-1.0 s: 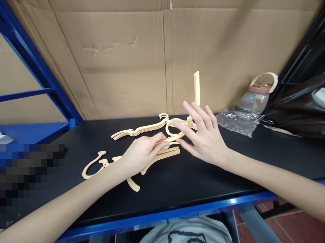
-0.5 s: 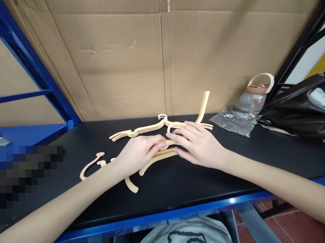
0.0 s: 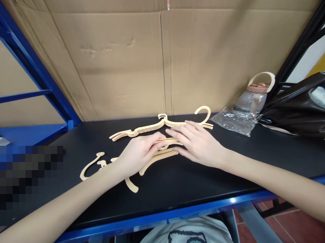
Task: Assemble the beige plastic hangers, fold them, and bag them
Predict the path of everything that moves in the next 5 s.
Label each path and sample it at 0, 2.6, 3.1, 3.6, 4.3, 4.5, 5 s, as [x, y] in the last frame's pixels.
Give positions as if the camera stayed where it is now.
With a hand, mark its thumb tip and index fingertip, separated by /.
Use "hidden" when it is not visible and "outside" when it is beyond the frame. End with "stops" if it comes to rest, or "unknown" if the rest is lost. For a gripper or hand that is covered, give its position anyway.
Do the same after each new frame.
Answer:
beige plastic hanger with hook: [194, 132] [202, 142] stops

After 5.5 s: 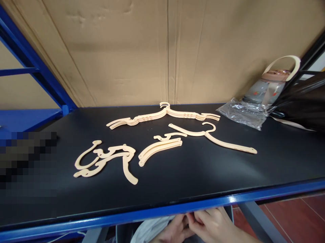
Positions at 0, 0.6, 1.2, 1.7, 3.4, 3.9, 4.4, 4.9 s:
left hand: outside/[197, 207] outside/[196, 207] outside/[199, 215] outside/[200, 222] outside/[194, 209] outside/[192, 199] outside/[197, 206] outside/[194, 201]

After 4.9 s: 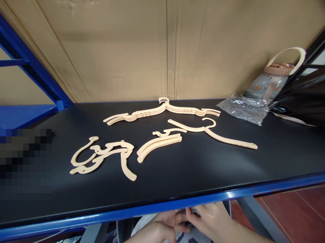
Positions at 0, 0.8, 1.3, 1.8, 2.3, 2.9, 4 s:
left hand: [178, 242]/[193, 197] outside/[192, 195] [179, 241]/[194, 194] outside/[191, 191] [182, 242]/[197, 207] [174, 241]/[195, 212] [181, 209]/[190, 214]

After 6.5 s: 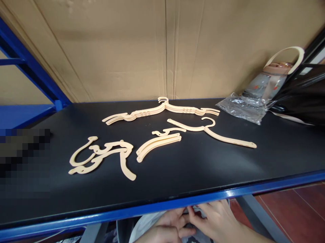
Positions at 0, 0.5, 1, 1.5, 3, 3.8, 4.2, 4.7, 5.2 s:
beige plastic hanger with hook: [206, 128] [206, 128] [206, 128] [206, 128] [206, 128] [207, 124] [209, 118] [168, 97] [157, 96]
left hand: outside/[200, 204] outside/[200, 203] outside/[198, 204] outside/[198, 207] [166, 180]/[181, 197] [161, 127]/[171, 127] [161, 120]/[170, 124] [154, 112]/[156, 116] [148, 110]/[149, 103]

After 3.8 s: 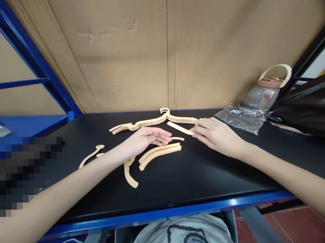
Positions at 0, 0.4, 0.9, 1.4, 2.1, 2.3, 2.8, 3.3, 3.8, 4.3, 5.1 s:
beige plastic hanger with hook: [206, 134] [208, 128] [169, 111] [160, 109] [133, 116] [117, 119] [120, 120] [123, 122] [123, 124] [123, 125] [127, 127]
beige notched hanger end piece: [170, 139] [170, 139] [170, 139] [170, 139] [170, 139] [170, 139] [168, 140] [176, 128] [179, 124] [176, 131] [175, 133]
left hand: [163, 137]/[172, 137] [163, 131]/[171, 134] [157, 124]/[158, 127] [151, 121]/[152, 115] [164, 138]/[172, 139] [155, 129]/[164, 127] [152, 128]/[160, 126] [161, 129]/[162, 129] [161, 130]/[161, 132] [159, 131]/[162, 130] [161, 133]/[163, 134]
right hand: [194, 133]/[194, 135] [195, 129]/[191, 129] [176, 119]/[159, 113] [178, 125]/[187, 130] [175, 140]/[170, 129] [178, 123]/[172, 126] [170, 140]/[167, 140] [179, 129]/[178, 129] [179, 125]/[178, 129] [171, 136]/[175, 137] [170, 135]/[177, 137]

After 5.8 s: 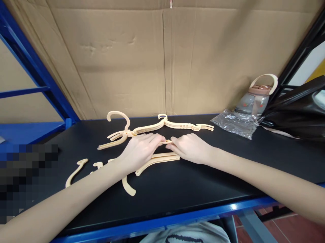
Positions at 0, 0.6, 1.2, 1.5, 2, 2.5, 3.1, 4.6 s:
beige plastic hanger with hook: [126, 132] [135, 120] [165, 115] [185, 126] [197, 129] [200, 128] [202, 128] [209, 132]
beige notched hanger end piece: [173, 142] [185, 132] [214, 132] [223, 142] [247, 147] [234, 130] [238, 137] [268, 148]
beige curved hanger arm: [156, 156] [156, 156] [156, 156] [156, 156] [156, 156] [156, 155] [150, 138] [154, 148]
left hand: [158, 141]/[162, 142] [155, 132]/[161, 119] [149, 128]/[147, 130] [162, 138]/[159, 139] [144, 126]/[147, 132] [162, 156]/[162, 155] [157, 139]/[159, 141] unknown
right hand: [167, 146]/[175, 146] [175, 129]/[176, 132] [179, 129]/[180, 121] [174, 138]/[163, 130] [181, 131]/[172, 125] [188, 131]/[180, 131] [186, 131]/[179, 131] [180, 136]/[175, 140]

